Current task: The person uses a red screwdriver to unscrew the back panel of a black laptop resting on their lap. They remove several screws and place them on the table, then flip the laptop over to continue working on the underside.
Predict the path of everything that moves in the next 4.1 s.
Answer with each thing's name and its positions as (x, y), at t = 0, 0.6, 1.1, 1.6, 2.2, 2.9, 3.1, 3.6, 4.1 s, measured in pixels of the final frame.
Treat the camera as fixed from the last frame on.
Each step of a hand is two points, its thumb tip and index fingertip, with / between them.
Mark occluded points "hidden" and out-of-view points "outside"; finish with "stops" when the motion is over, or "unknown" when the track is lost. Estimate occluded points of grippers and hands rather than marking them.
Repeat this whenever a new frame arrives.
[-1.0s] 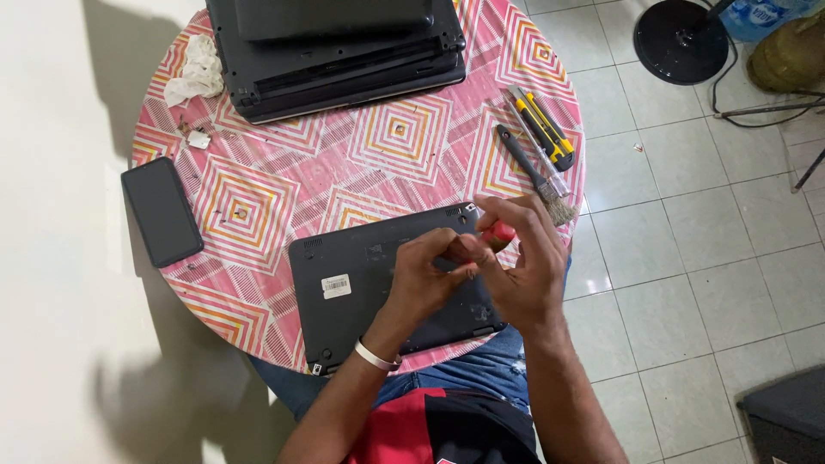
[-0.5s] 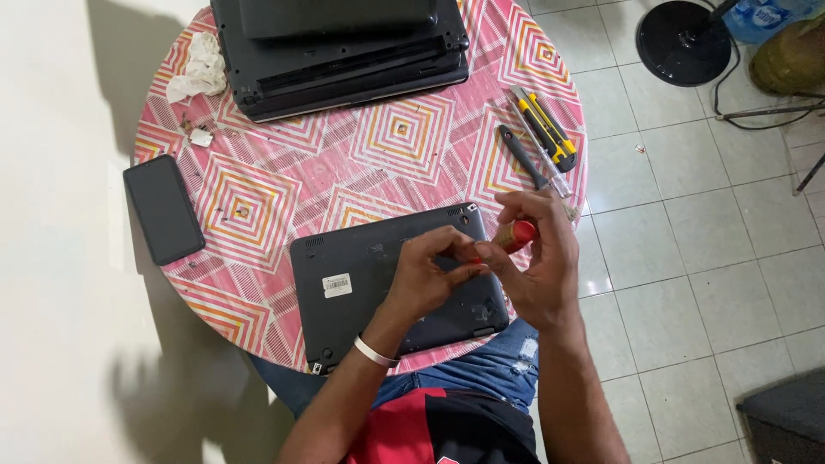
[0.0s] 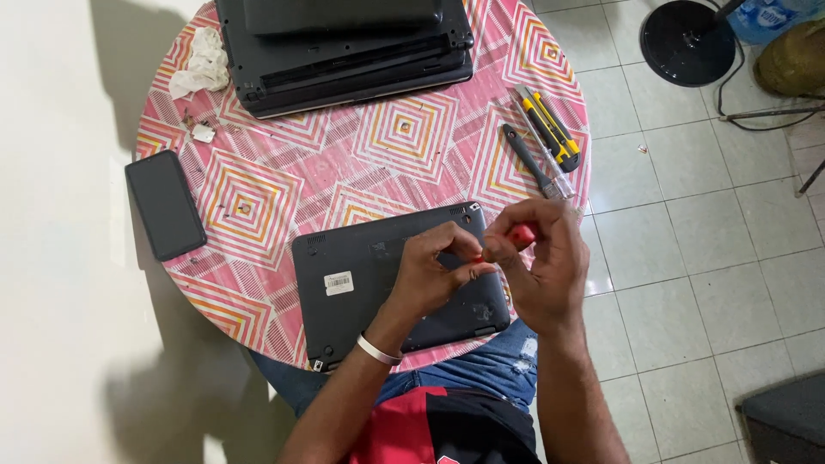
red screwdriver: (503, 245) (478, 245) (492, 248) (528, 240) (425, 319) (421, 325) (427, 321) (417, 317) (396, 349)
left hand: (494, 266)/(485, 252) (488, 264)/(479, 250) (487, 266)/(482, 255) (452, 255)/(451, 247) (398, 344)/(402, 317) (382, 325)/(400, 317) (386, 320)/(405, 317) (416, 325)/(415, 315) (402, 342)/(392, 355)
right hand: (497, 232)/(499, 212) (496, 230)/(472, 226) (506, 244)/(496, 234) (563, 219)/(565, 193) (430, 330)/(440, 283) (431, 338)/(432, 300) (430, 332)/(428, 297) (410, 311)/(385, 290) (374, 379)/(376, 385)

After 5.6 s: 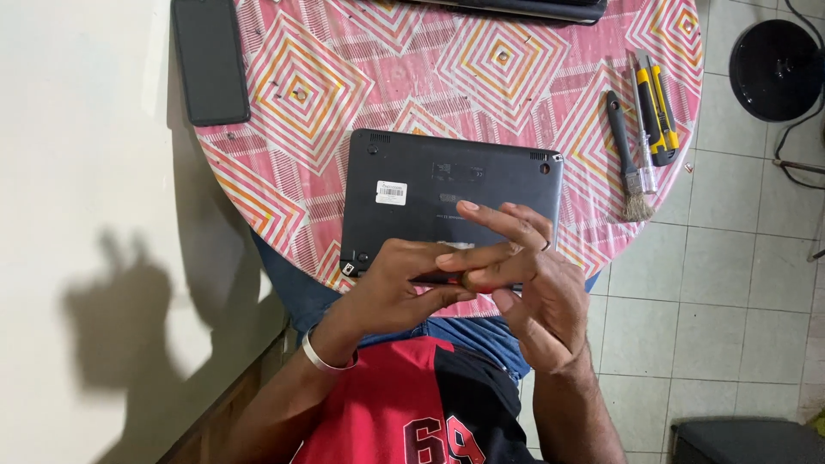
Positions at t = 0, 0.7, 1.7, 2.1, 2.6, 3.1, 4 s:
red screwdriver: (472, 280) (485, 276) (481, 270) (483, 269) (484, 266) (487, 262) (492, 264)
left hand: (476, 299)/(473, 278) (497, 297)/(478, 270) (493, 288)/(491, 264) (495, 293)/(495, 256) (497, 291)/(488, 255) (503, 293)/(495, 258) (494, 290)/(483, 263)
right hand: (498, 292)/(481, 287) (473, 291)/(486, 264) (504, 275)/(485, 263) (502, 287)/(486, 268) (477, 285)/(501, 259) (510, 274)/(496, 262) (482, 289)/(505, 245)

